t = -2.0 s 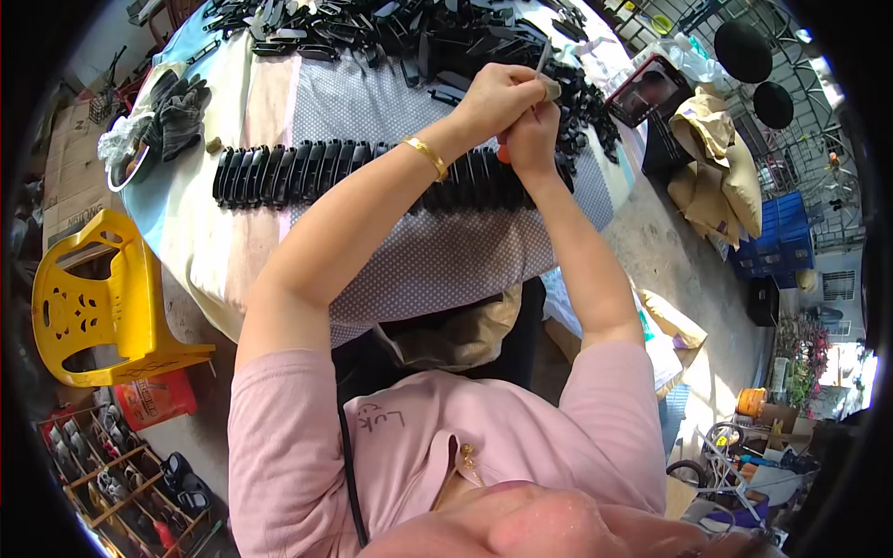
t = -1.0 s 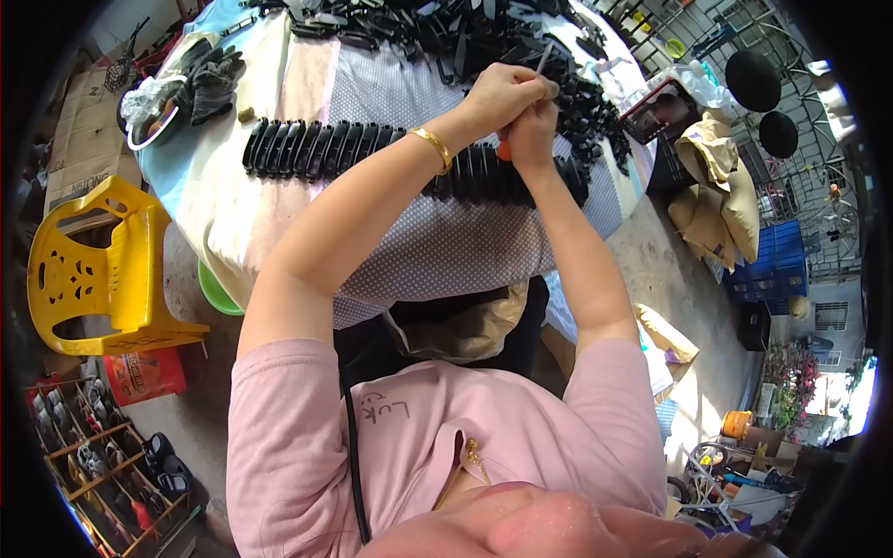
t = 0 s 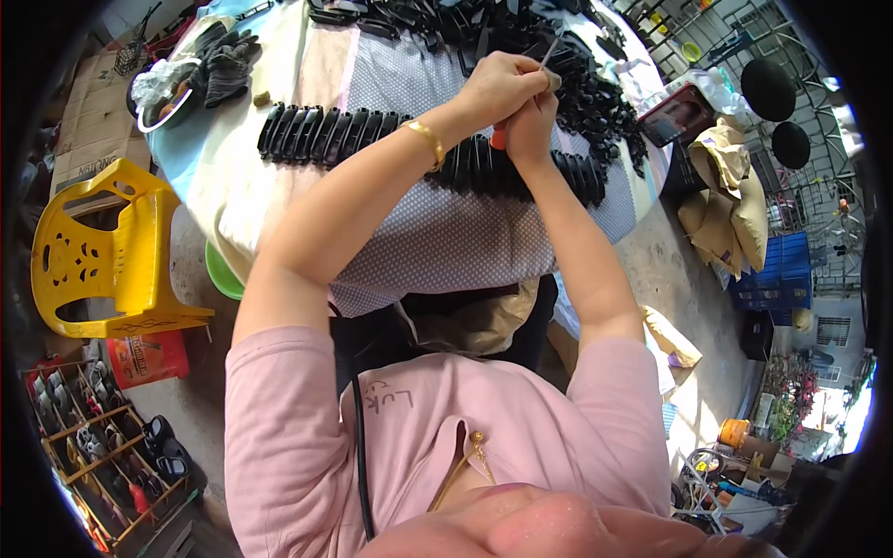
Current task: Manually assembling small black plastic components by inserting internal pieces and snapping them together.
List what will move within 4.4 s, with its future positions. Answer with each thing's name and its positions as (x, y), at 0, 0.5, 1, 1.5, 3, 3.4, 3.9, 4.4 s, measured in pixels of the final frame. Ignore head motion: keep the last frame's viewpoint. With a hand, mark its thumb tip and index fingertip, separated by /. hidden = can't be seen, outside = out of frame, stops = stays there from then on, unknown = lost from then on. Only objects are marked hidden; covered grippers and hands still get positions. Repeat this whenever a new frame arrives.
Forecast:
orange-handled screwdriver: (509, 123) (488, 120) (475, 112) (459, 110) (408, 99) (394, 93) (379, 98) (368, 86)
left hand: (541, 79)/(544, 81) (516, 64)/(520, 68) (495, 58)/(506, 63) (476, 59)/(488, 64) (418, 39)/(432, 43) (404, 38)/(419, 42) (385, 39)/(400, 39) (381, 27)/(395, 27)
right hand: (519, 71)/(500, 87) (485, 67)/(473, 84) (469, 57)/(457, 80) (453, 59)/(439, 78) (394, 53)/(380, 68) (378, 48)/(369, 68) (364, 52)/(354, 69) (350, 34)/(344, 59)

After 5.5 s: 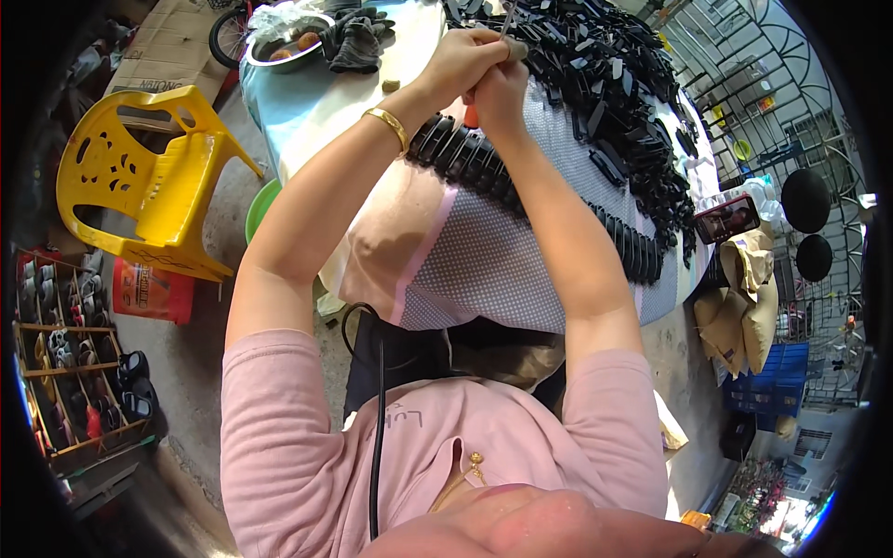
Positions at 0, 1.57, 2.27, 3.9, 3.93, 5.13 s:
orange-handled screwdriver: (476, 103) (446, 104) (419, 92) (529, 127) stops
long batch of black plastic components: (444, 146) (444, 146) (444, 146) (444, 146) (444, 146) (509, 183)
left hand: (508, 52)/(512, 61) (468, 45)/(476, 52) (452, 31)/(459, 35) (606, 276)/(625, 221) (605, 277)/(623, 224) (451, 138)/(436, 98)
right hand: (479, 56)/(467, 71) (445, 50)/(432, 63) (424, 38)/(414, 54) (634, 259)/(651, 254) (631, 261)/(649, 255) (580, 296)/(606, 265)

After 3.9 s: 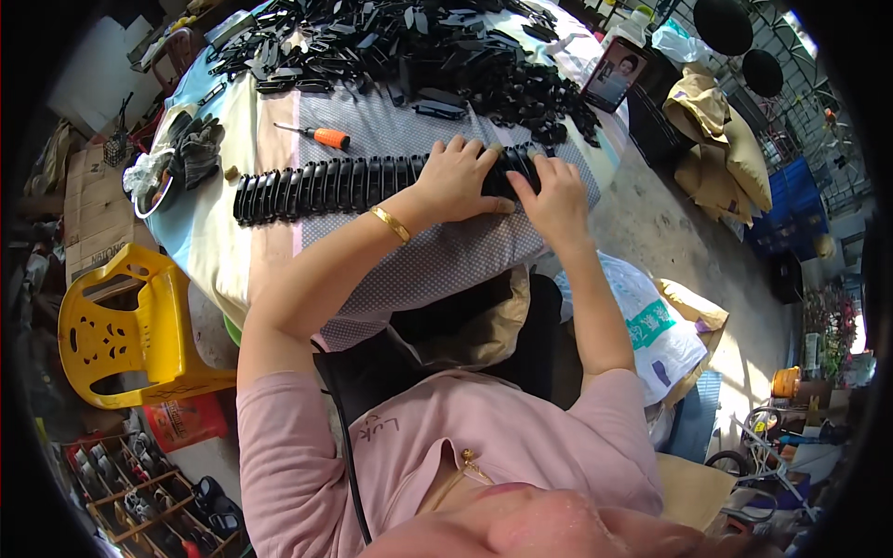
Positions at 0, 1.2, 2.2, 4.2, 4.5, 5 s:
long batch of black plastic components: (331, 187) (346, 187) (430, 254) hidden hidden hidden
bunch of loose black plastic shells: (423, 64) (423, 64) (423, 64) (401, 62) (421, 105) (437, 95)
left hand: (499, 206)/(490, 146) (281, 182)/(258, 160) (428, 220)/(432, 180) (368, 80)/(349, 66) (384, 69)/(374, 62) (434, 153)/(446, 124)
right hand: (515, 175)/(536, 158) (459, 242)/(460, 199) (433, 285)/(451, 222) (405, 43)/(428, 29) (396, 76)/(402, 63) (534, 130)/(544, 118)

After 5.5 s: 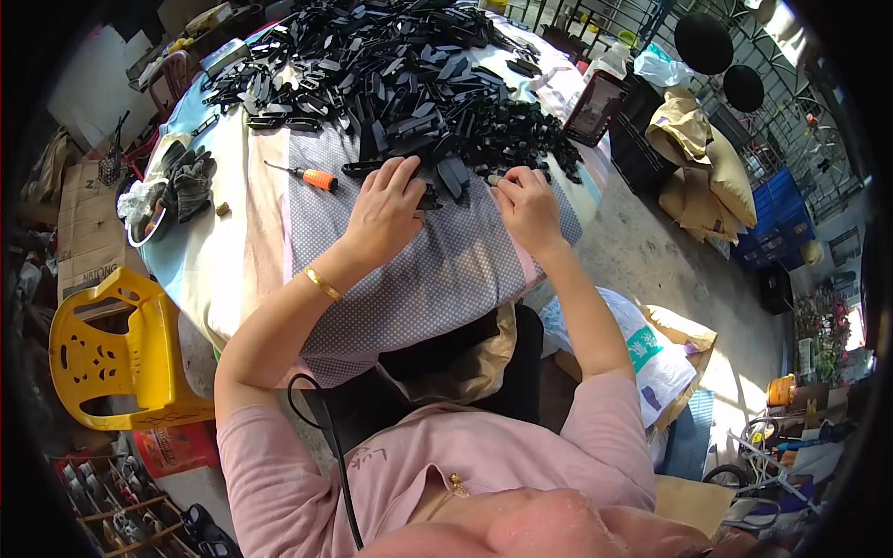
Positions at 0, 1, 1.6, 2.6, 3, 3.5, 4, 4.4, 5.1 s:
black plastic shell: (426, 199) (416, 222) (422, 222) (423, 227) (426, 230) (418, 256) stops
black plastic shell: hidden hidden hidden (411, 197) (411, 197) (429, 208) (419, 192) (405, 195) (413, 204)
small black plastic insert: hidden hidden hidden hidden hidden hidden (522, 199) (466, 199) (426, 181)
left hand: (412, 212)/(418, 187) (419, 211)/(435, 201) (423, 230)/(437, 202) (436, 229)/(450, 209) (434, 232)/(446, 217) (411, 215)/(420, 190) (412, 210)/(404, 190) (405, 195)/(422, 184) (409, 198)/(426, 180)
right hand: (496, 191)/(499, 184) (450, 225)/(456, 214) (442, 235)/(446, 221) (450, 220)/(456, 211) (441, 242)/(449, 227) (421, 265)/(426, 240) (526, 205)/(533, 199) (472, 201)/(471, 190) (434, 194)/(439, 187)

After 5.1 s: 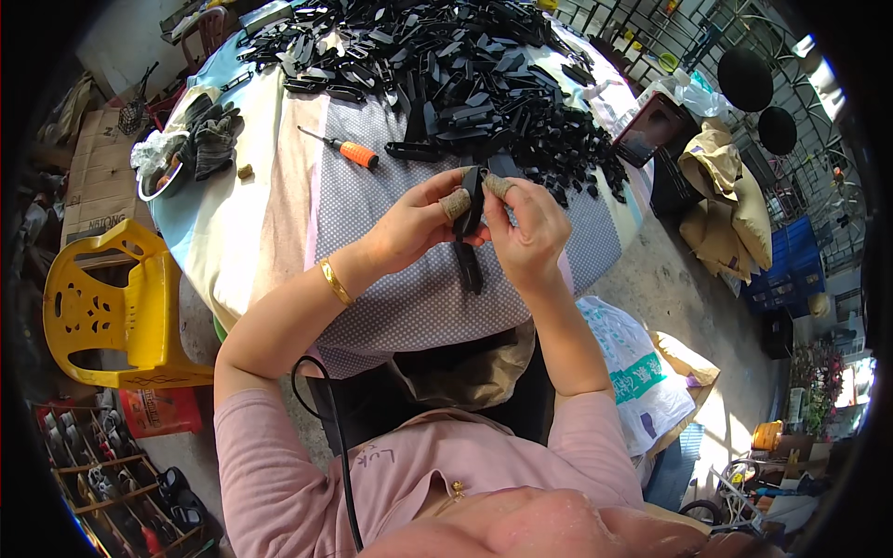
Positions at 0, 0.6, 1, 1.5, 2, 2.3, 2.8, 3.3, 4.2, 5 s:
black plastic shell: (472, 199) (474, 200) (491, 246) (480, 252) (488, 262) stops
black plastic shell: (414, 151) (414, 151) (423, 150) (427, 154) (458, 190) (458, 191) (463, 195) (457, 216) (507, 262) (513, 268)
small black plastic insert: hidden hidden hidden hidden (541, 184) (531, 182) (478, 188) hidden hidden hidden
left hand: (463, 191)/(480, 174) (470, 198)/(483, 178) (416, 157)/(421, 127) (417, 165)/(416, 145) (446, 181)/(460, 178) (449, 182)/(467, 178) (454, 192)/(463, 158) (452, 192)/(469, 175) (475, 176)/(464, 155) (453, 173)/(458, 157)
right hand: (490, 191)/(498, 186) (478, 216)/(486, 200) (494, 249)/(496, 226) (463, 257)/(480, 231) (545, 189)/(552, 185) (534, 186)/(539, 176) (485, 197)/(489, 187) (472, 207)/(477, 191) (499, 254)/(507, 240) (557, 192)/(557, 183)

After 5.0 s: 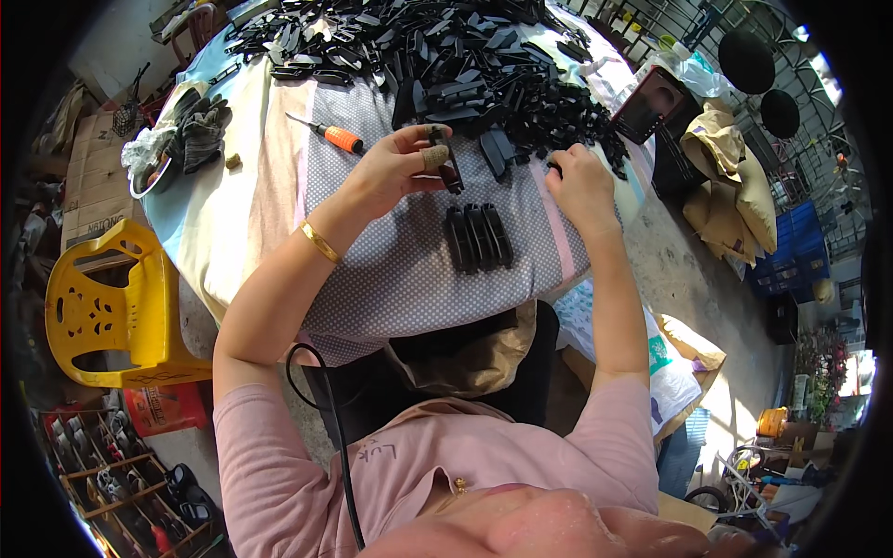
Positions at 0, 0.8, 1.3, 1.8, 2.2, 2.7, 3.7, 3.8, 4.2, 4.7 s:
black plastic shell: (445, 160) (458, 169) (467, 192) (512, 188) (517, 228) (518, 244) stops
black plastic shell: hidden (404, 103) (404, 103) (404, 103) (403, 103) (412, 112) (486, 165) (491, 170) (488, 169) (500, 164)
small black plastic insert: (553, 166) (506, 165) (478, 171) hidden hidden hidden hidden hidden hidden hidden
small black plastic insert: hidden hidden hidden hidden hidden (558, 174) (519, 149) (512, 145) hidden hidden
left hand: (443, 150)/(449, 135) (450, 153)/(464, 157) (463, 168)/(478, 162) (482, 173)/(490, 163) (398, 126)/(387, 100) (415, 122)/(407, 107) (467, 162)/(490, 145) (472, 169)/(494, 147) (478, 172)/(492, 143) (488, 172)/(496, 139)
right hand: (554, 169)/(554, 160) (505, 170)/(510, 156) (488, 181)/(492, 168) (505, 205)/(520, 182) (515, 234)/(521, 214) (554, 177)/(561, 172) (528, 155)/(534, 146) (523, 154)/(530, 149) (507, 165)/(517, 160) (502, 175)/(511, 157)

